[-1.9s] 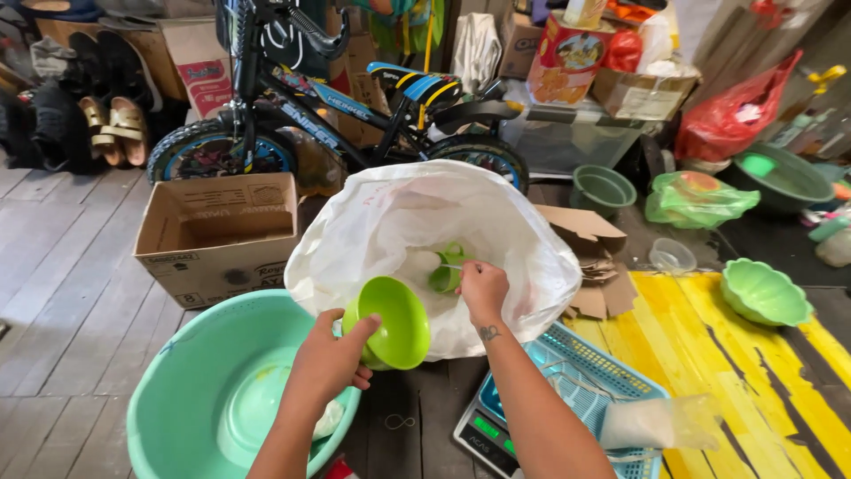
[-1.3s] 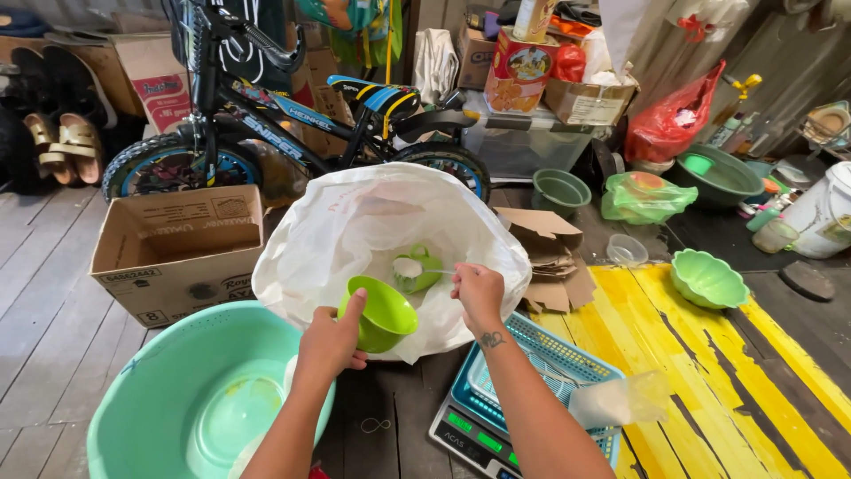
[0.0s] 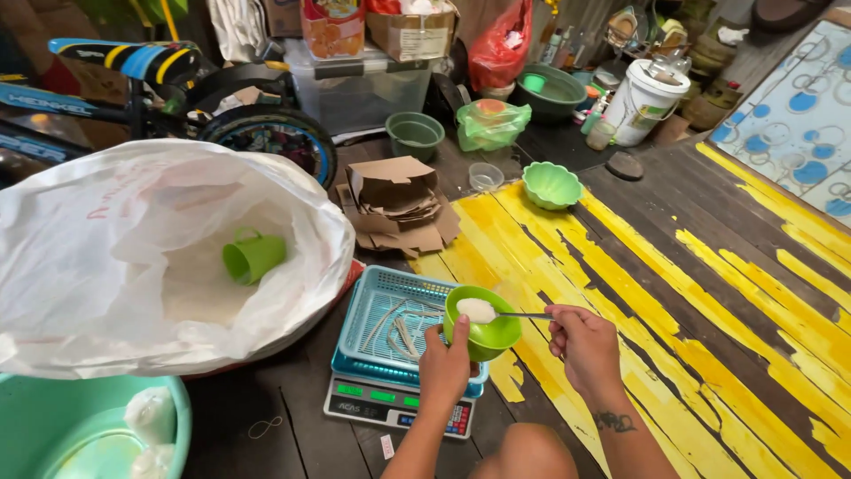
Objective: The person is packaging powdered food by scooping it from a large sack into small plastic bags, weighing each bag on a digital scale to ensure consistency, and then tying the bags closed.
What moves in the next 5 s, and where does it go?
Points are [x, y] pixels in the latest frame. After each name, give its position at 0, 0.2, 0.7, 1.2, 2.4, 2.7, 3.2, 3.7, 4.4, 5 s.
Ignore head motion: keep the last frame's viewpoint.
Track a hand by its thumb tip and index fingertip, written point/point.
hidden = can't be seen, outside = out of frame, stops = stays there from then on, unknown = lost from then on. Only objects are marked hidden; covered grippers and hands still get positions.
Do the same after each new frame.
lime green plastic bowl: [481, 323] [486, 323] [462, 332] [424, 350] [104, 320] [82, 321] [61, 320] [118, 333] [226, 314] [460, 310]
metal spoon: [500, 314] [511, 314] [538, 301] [518, 308] [262, 261] [238, 250] [239, 252] [239, 255] [257, 283] [486, 300]
left hand: [461, 318]/[449, 328] [468, 314]/[455, 326] [444, 326]/[431, 336] [400, 349]/[390, 354] [28, 336]/[47, 352] outside/[28, 355] outside/[10, 359] [67, 331]/[68, 362] [181, 307]/[185, 336] [443, 301]/[426, 316]
right hand: [557, 313]/[542, 311] [566, 317]/[553, 313] [589, 306]/[578, 302] [552, 304]/[542, 301] [305, 257]/[298, 249] [261, 246]/[259, 240] [230, 264]/[229, 264] [278, 248]/[274, 249] [322, 262]/[314, 262] [540, 303]/[533, 297]

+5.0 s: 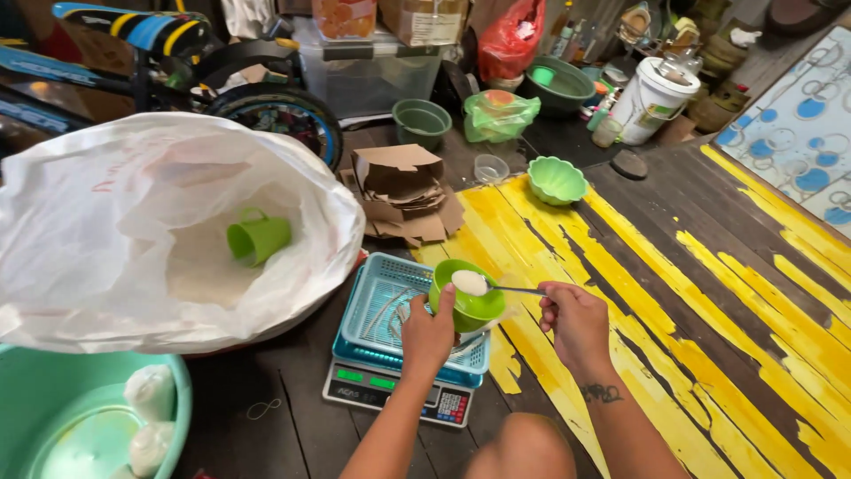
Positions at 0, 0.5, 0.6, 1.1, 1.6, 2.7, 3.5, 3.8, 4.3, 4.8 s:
lime green plastic bowl: [467, 297] [448, 294] [427, 289] [169, 290] [143, 281] [109, 286] [152, 302] [210, 278] [396, 284] [479, 304]
metal spoon: [493, 287] [535, 282] [537, 288] [525, 306] [513, 299] [238, 241] [241, 238] [265, 231] [409, 267] [525, 289]
left hand: [451, 287]/[432, 302] [433, 284]/[409, 300] [411, 284]/[390, 296] [112, 309]/[110, 312] [77, 301]/[95, 307] [56, 289]/[40, 315] [104, 292]/[109, 323] [167, 264]/[166, 301] [368, 274]/[362, 295] [467, 290]/[443, 305]
right hand: [548, 293]/[541, 287] [585, 295]/[578, 289] [584, 298]/[579, 293] [567, 311]/[560, 309] [536, 303]/[532, 298] [254, 237]/[251, 239] [287, 236]/[276, 232] [316, 221]/[312, 218] [468, 260]/[461, 258] [578, 299]/[572, 293]

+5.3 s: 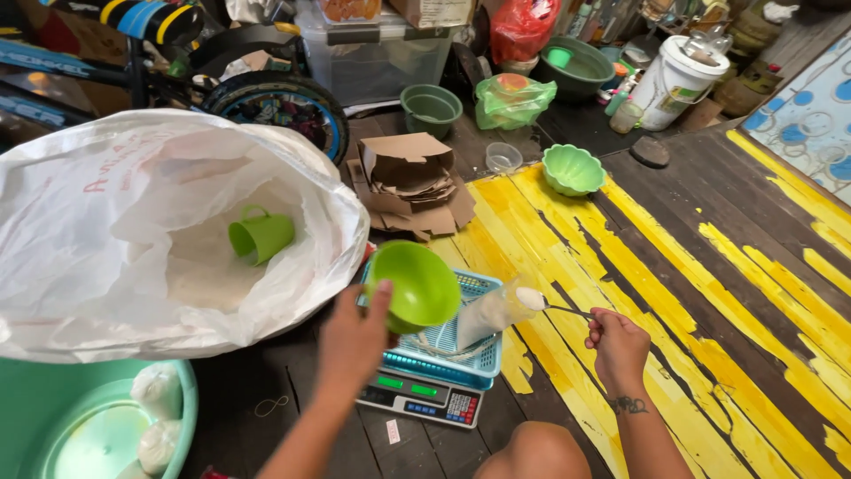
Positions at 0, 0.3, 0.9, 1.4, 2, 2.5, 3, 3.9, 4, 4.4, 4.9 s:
lime green plastic bowl: [414, 286] [128, 270] outside outside outside outside [53, 453] [277, 442] [272, 440] [246, 427] [246, 427]
metal spoon: [549, 306] [534, 310] [533, 313] [538, 312] [511, 283] [265, 226] [275, 363] [259, 433] stops
left hand: [400, 280]/[378, 291] [91, 281]/[116, 292] outside outside [18, 318]/[64, 326] [91, 328]/[101, 364] [189, 378]/[196, 395] [269, 460]/[259, 446] [263, 461]/[243, 450] [237, 443]/[222, 443] [244, 454]/[218, 464]
right hand: [596, 317]/[590, 312] [574, 316]/[566, 310] [581, 323]/[575, 319] [586, 323]/[579, 318] [585, 283]/[578, 282] [318, 218]/[318, 216] [351, 346]/[336, 341] [465, 334]/[471, 318] [518, 307]/[526, 299] [505, 308]/[520, 293] [490, 286]/[507, 307]

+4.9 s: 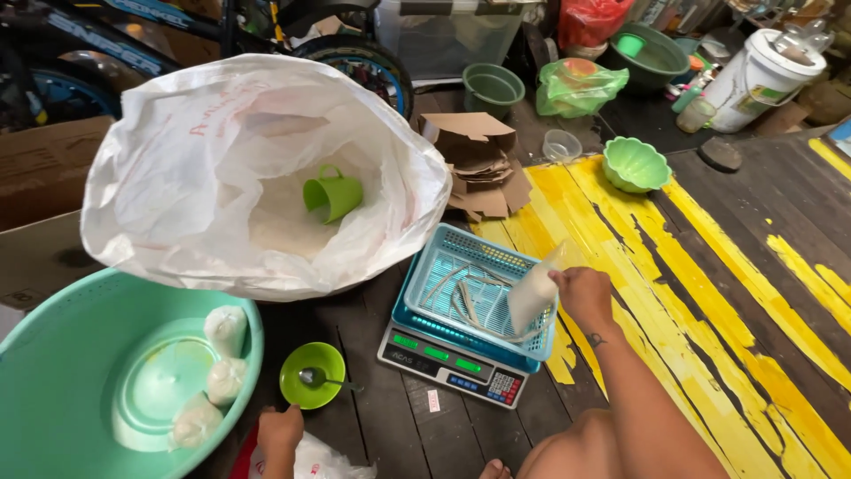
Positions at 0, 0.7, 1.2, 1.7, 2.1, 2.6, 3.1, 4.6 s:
small clear bag of white powder: [532, 295] [487, 282] [387, 425] [383, 407] [376, 415] [369, 415] [368, 416] [365, 422]
left hand: [295, 403]/[270, 409] [345, 375]/[344, 342] [366, 419]/[377, 396] [372, 423]/[356, 417] [362, 419]/[356, 419] [334, 431]/[347, 431] [349, 430]/[348, 429] [347, 411]/[352, 411]
right hand: [549, 273]/[564, 296] [507, 271]/[517, 273] [398, 420]/[419, 416] [402, 411]/[419, 405] [403, 439]/[411, 419] [397, 425]/[404, 418] [389, 439]/[395, 414] [376, 414]/[376, 413]

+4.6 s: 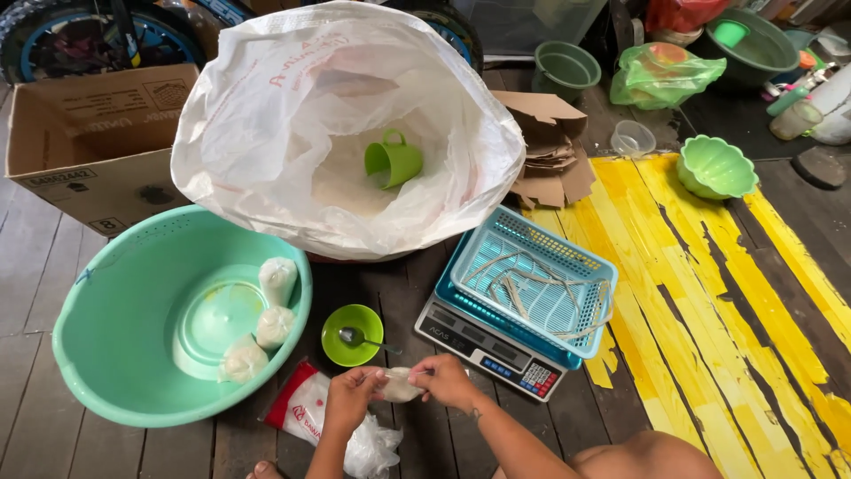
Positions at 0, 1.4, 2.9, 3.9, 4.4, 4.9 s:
left hand: [381, 373]/[386, 374] [383, 389]/[381, 392] [381, 383]/[382, 389] [380, 378]/[381, 384] [380, 388]/[378, 408] [374, 385]/[373, 411]
right hand: [409, 381]/[408, 380] [417, 384]/[417, 384] [411, 379]/[413, 387] [413, 378]/[415, 383] [417, 381]/[429, 391] [421, 382]/[427, 400]

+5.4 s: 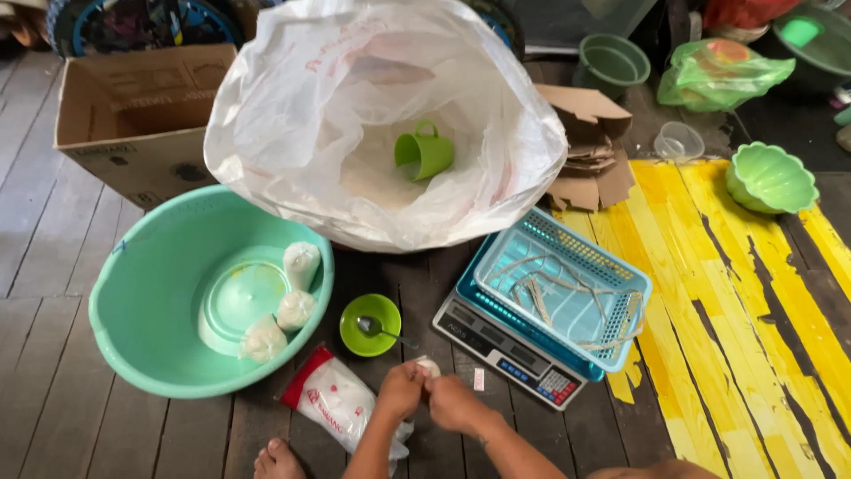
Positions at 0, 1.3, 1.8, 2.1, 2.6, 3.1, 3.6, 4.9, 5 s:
small clear bag of white powder: [425, 371] [416, 386] [417, 385] [421, 388] [417, 391] [423, 389] [420, 385] [425, 377] [427, 377]
left hand: [420, 374]/[427, 379] [416, 399]/[415, 399] [406, 377]/[412, 363] [416, 378]/[421, 372] [392, 384]/[406, 386] [403, 386]/[413, 390] [407, 386]/[408, 392] [426, 388]/[432, 387] [426, 385]/[435, 384]
right hand: [432, 395]/[430, 404] [426, 394]/[417, 394] [422, 384]/[432, 387] [429, 385]/[435, 391] [432, 396]/[430, 402] [441, 397]/[439, 402] [438, 401]/[429, 400] [430, 375]/[431, 391] [430, 375]/[430, 389]

